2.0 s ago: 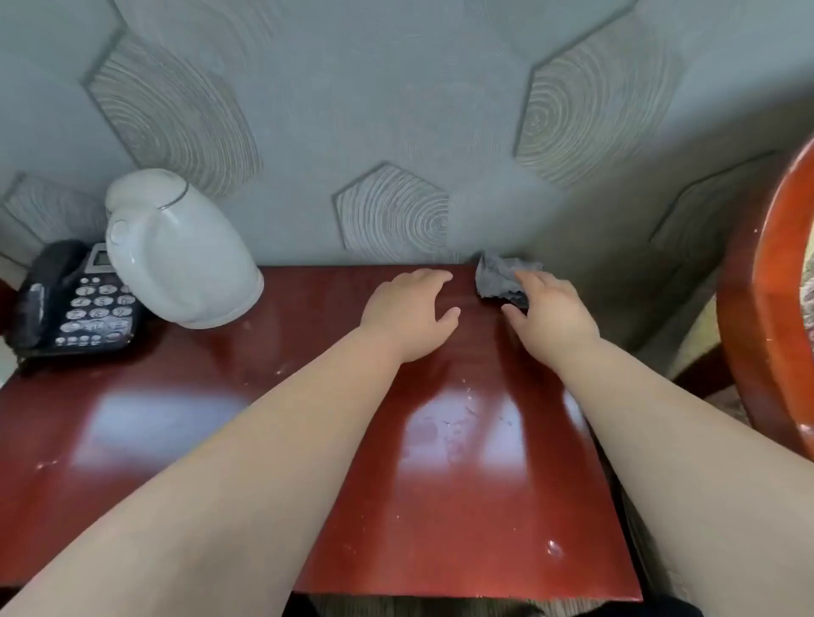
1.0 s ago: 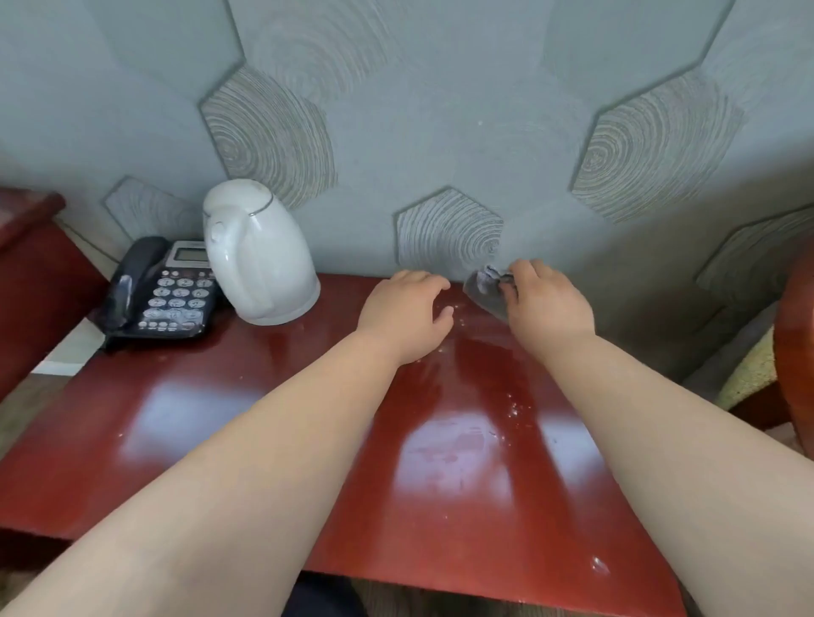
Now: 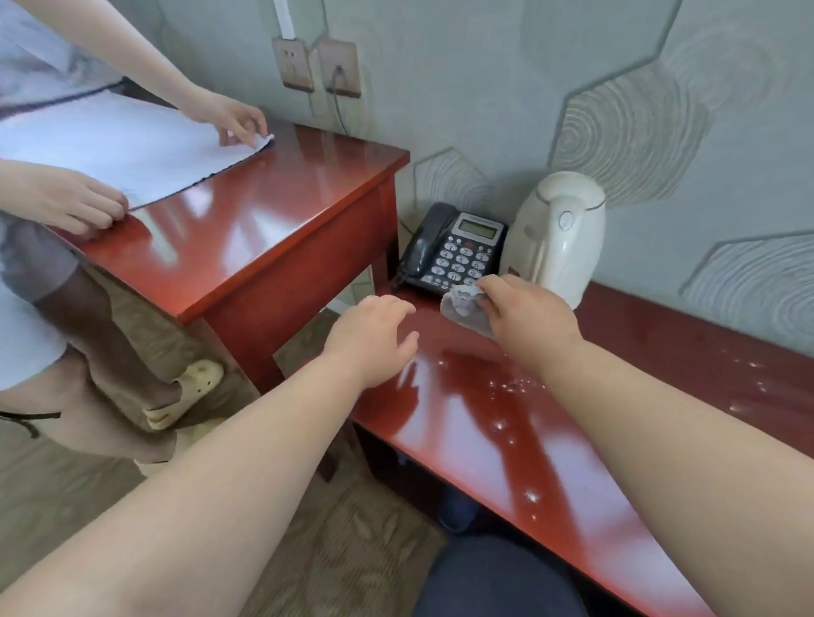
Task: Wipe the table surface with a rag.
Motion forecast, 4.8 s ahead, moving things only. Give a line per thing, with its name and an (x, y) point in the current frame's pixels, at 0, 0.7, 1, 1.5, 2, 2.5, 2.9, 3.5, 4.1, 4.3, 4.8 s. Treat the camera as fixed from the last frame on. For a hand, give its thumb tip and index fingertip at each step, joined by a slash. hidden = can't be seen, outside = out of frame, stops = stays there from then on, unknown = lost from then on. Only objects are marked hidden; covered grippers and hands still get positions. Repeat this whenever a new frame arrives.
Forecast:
gray cleaning rag: (467, 307) (368, 349) (368, 344) (348, 382) (371, 391) (385, 327) (396, 339) (422, 344) (435, 351) (449, 318) (448, 356)
left hand: (414, 333)/(409, 310) (335, 373)/(330, 350) (312, 378)/(311, 355) (296, 367)/(304, 352) (319, 370)/(318, 350) (339, 373)/(335, 334) (343, 375)/(340, 335) (372, 353)/(368, 315) (379, 354)/(371, 315) (396, 348)/(400, 313) (399, 343)/(406, 311)
right hand: (481, 295)/(485, 294) (372, 371)/(383, 362) (348, 349)/(361, 362) (323, 429)/(313, 383) (341, 431)/(339, 389) (352, 344)/(353, 312) (364, 357)/(364, 326) (389, 360)/(390, 331) (399, 368)/(403, 336) (412, 329)/(420, 300) (416, 351)/(426, 323)

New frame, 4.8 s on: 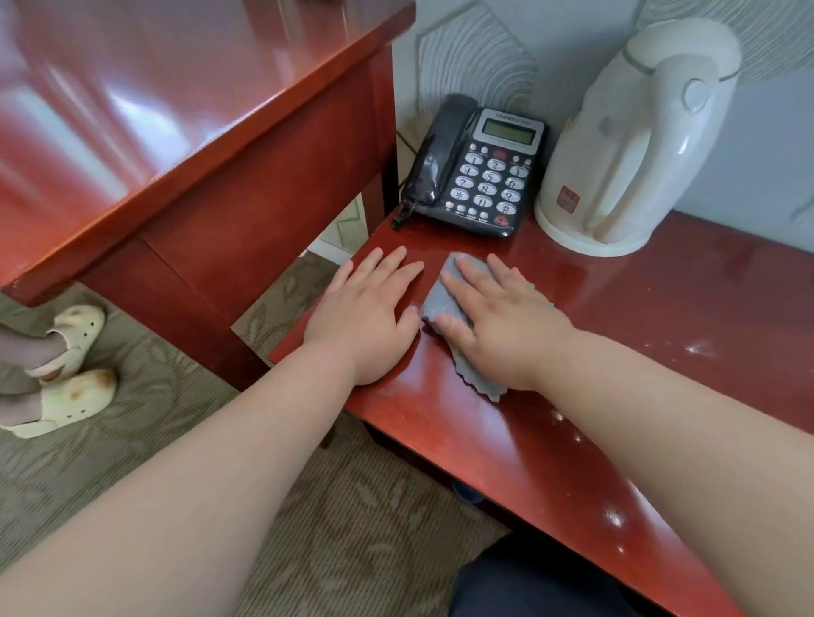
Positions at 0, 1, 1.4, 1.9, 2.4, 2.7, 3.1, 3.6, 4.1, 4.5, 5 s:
gray cleaning rag: (481, 318) (436, 397) (512, 335) (596, 336) (553, 273) (550, 309) (554, 301) (580, 333) (571, 350) (576, 351) (617, 439)
left hand: (412, 302)/(418, 256) (411, 303)/(419, 260) (412, 302)/(419, 258) (490, 323)/(498, 280) (480, 309)/(481, 266) (477, 311)/(482, 265) (480, 309)/(482, 266) (491, 316)/(483, 268) stops
right hand: (439, 313)/(447, 272) (399, 445)/(408, 360) (481, 375)/(485, 311) (572, 357)/(574, 305) (521, 287)/(534, 245) (520, 332)/(515, 283) (517, 322)/(526, 271) (533, 369)/(541, 306) (520, 387)/(522, 316) (531, 377)/(535, 317) (570, 483)/(572, 409)

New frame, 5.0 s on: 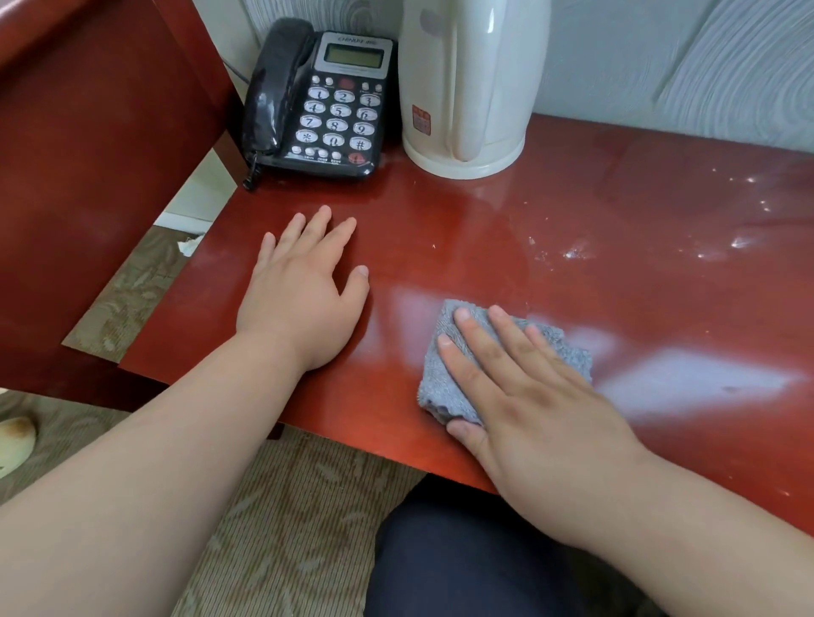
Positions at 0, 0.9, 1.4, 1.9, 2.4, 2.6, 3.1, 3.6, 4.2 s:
gray cleaning rag: (496, 363) (508, 400) (508, 408) (531, 380) (609, 313) (539, 287) (523, 236) (599, 219) (621, 184)
left hand: (356, 265)/(348, 219) (402, 336)/(414, 291) (403, 338)/(413, 292) (403, 337)/(412, 288) (421, 322)/(424, 272) (426, 271)/(434, 229) (438, 268)/(437, 212) (479, 264)/(477, 221) (539, 225)/(525, 182)
right hand: (453, 419)/(455, 343) (430, 468)/(435, 375) (426, 489)/(433, 386) (435, 476)/(448, 367) (519, 369)/(521, 282) (476, 330)/(460, 261) (449, 265)/(451, 207) (528, 227)/(528, 184) (567, 206)/(548, 164)

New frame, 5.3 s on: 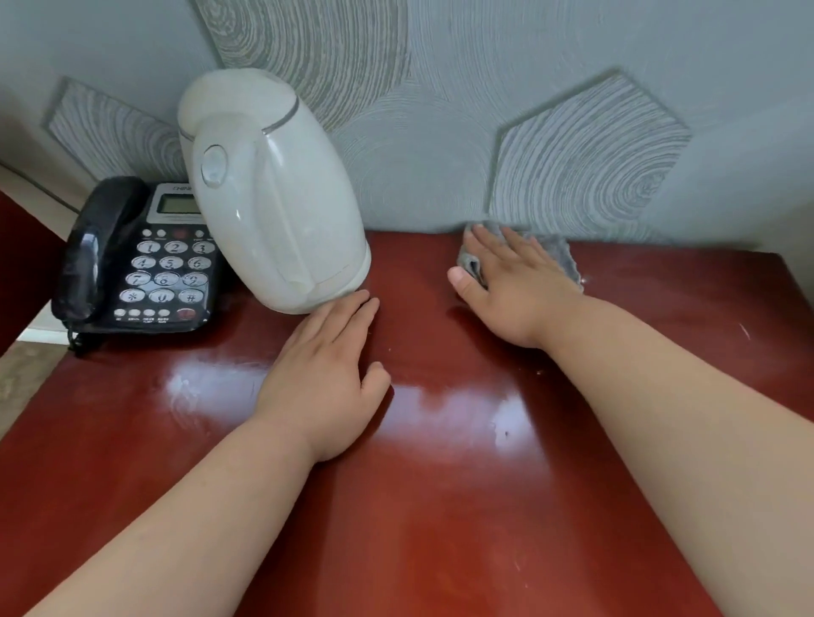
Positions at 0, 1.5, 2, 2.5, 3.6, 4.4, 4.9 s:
gray cleaning rag: (521, 258) (509, 314) (484, 357) (524, 424) (626, 541) outside outside
left hand: (377, 361)/(374, 298) (419, 312)/(415, 262) (413, 310)/(414, 265) (389, 451)/(396, 385) (387, 441)/(398, 379) (377, 507)/(397, 441) (439, 525)/(423, 447)
right hand: (452, 269)/(468, 228) (454, 328)/(456, 272) (422, 374)/(433, 311) (454, 443)/(463, 368) (541, 553)/(548, 451) outside/(431, 585) outside/(629, 576)

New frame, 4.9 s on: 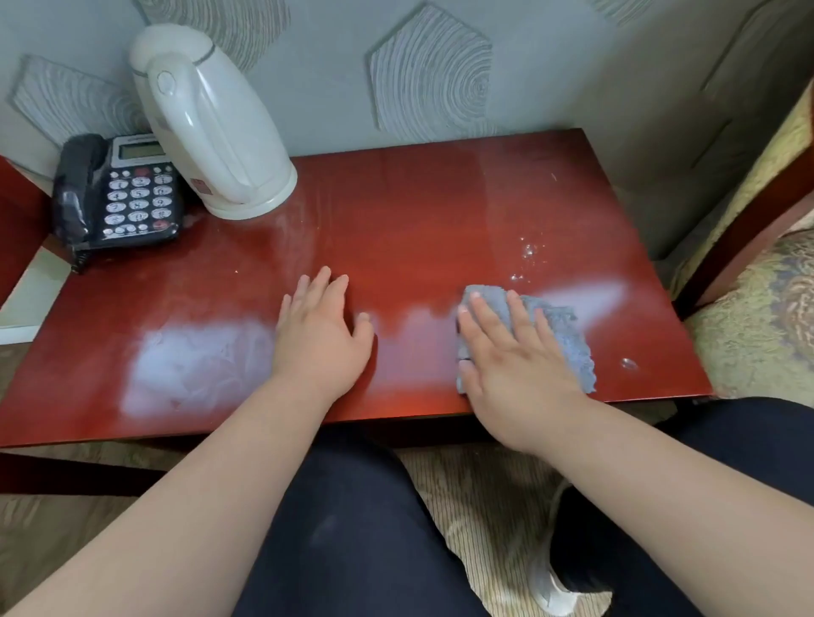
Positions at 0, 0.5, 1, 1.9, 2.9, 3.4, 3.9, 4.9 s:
gray cleaning rag: (524, 341) (634, 335) (655, 314) (585, 278) (602, 207) (565, 195) (513, 195) (539, 152)
left hand: (358, 312)/(344, 275) (452, 317)/(447, 276) (453, 315)/(449, 270) (454, 277)/(451, 237) (452, 232)/(443, 201) (452, 231)/(444, 199) (449, 201)/(438, 171) (450, 191)/(431, 156)
right hand: (466, 355)/(464, 301) (571, 350)/(568, 296) (598, 332)/(594, 280) (534, 297)/(525, 255) (557, 215)/(554, 183) (520, 212)/(508, 182) (487, 214)/(462, 184) (497, 164)/(496, 132)

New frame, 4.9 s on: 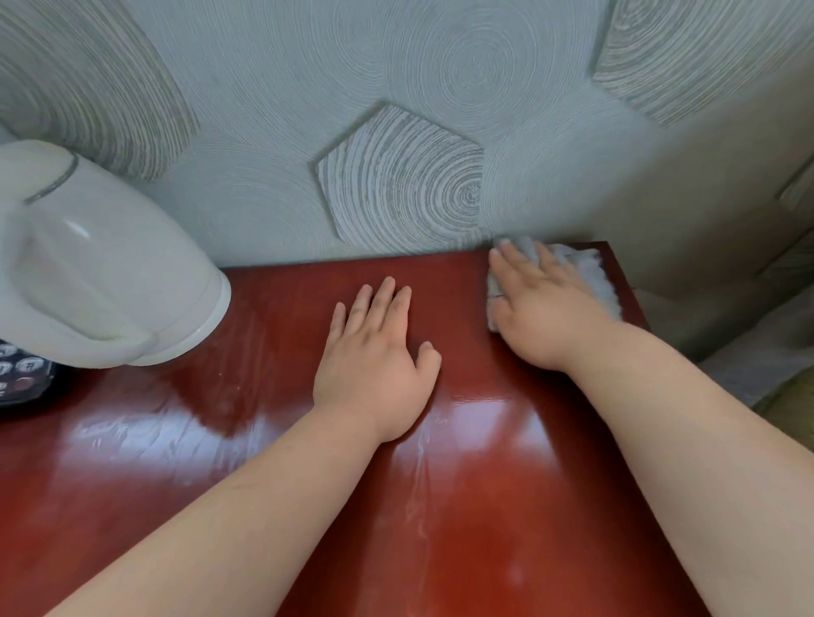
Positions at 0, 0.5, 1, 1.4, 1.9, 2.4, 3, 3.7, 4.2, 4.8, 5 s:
gray cleaning rag: (552, 280) (583, 264) (656, 410) (621, 444) (680, 553) outside (678, 433) (634, 412) (634, 411) (618, 376) (608, 300)
left hand: (425, 340)/(403, 281) (424, 338)/(403, 283) (425, 338)/(405, 289) (421, 457)/(422, 394) (389, 570)/(394, 477) (392, 563)/(395, 467) (484, 436)/(472, 365) (474, 357)/(472, 302) stops
right hand: (494, 294)/(493, 247) (553, 276)/(570, 239) (583, 424)/(599, 365) (546, 465)/(552, 388) (585, 570)/(613, 469) outside/(657, 534) (601, 450)/(608, 379) (563, 431)/(562, 364) (562, 434)/(567, 364) (543, 379)/(589, 322) (561, 314)/(604, 269)

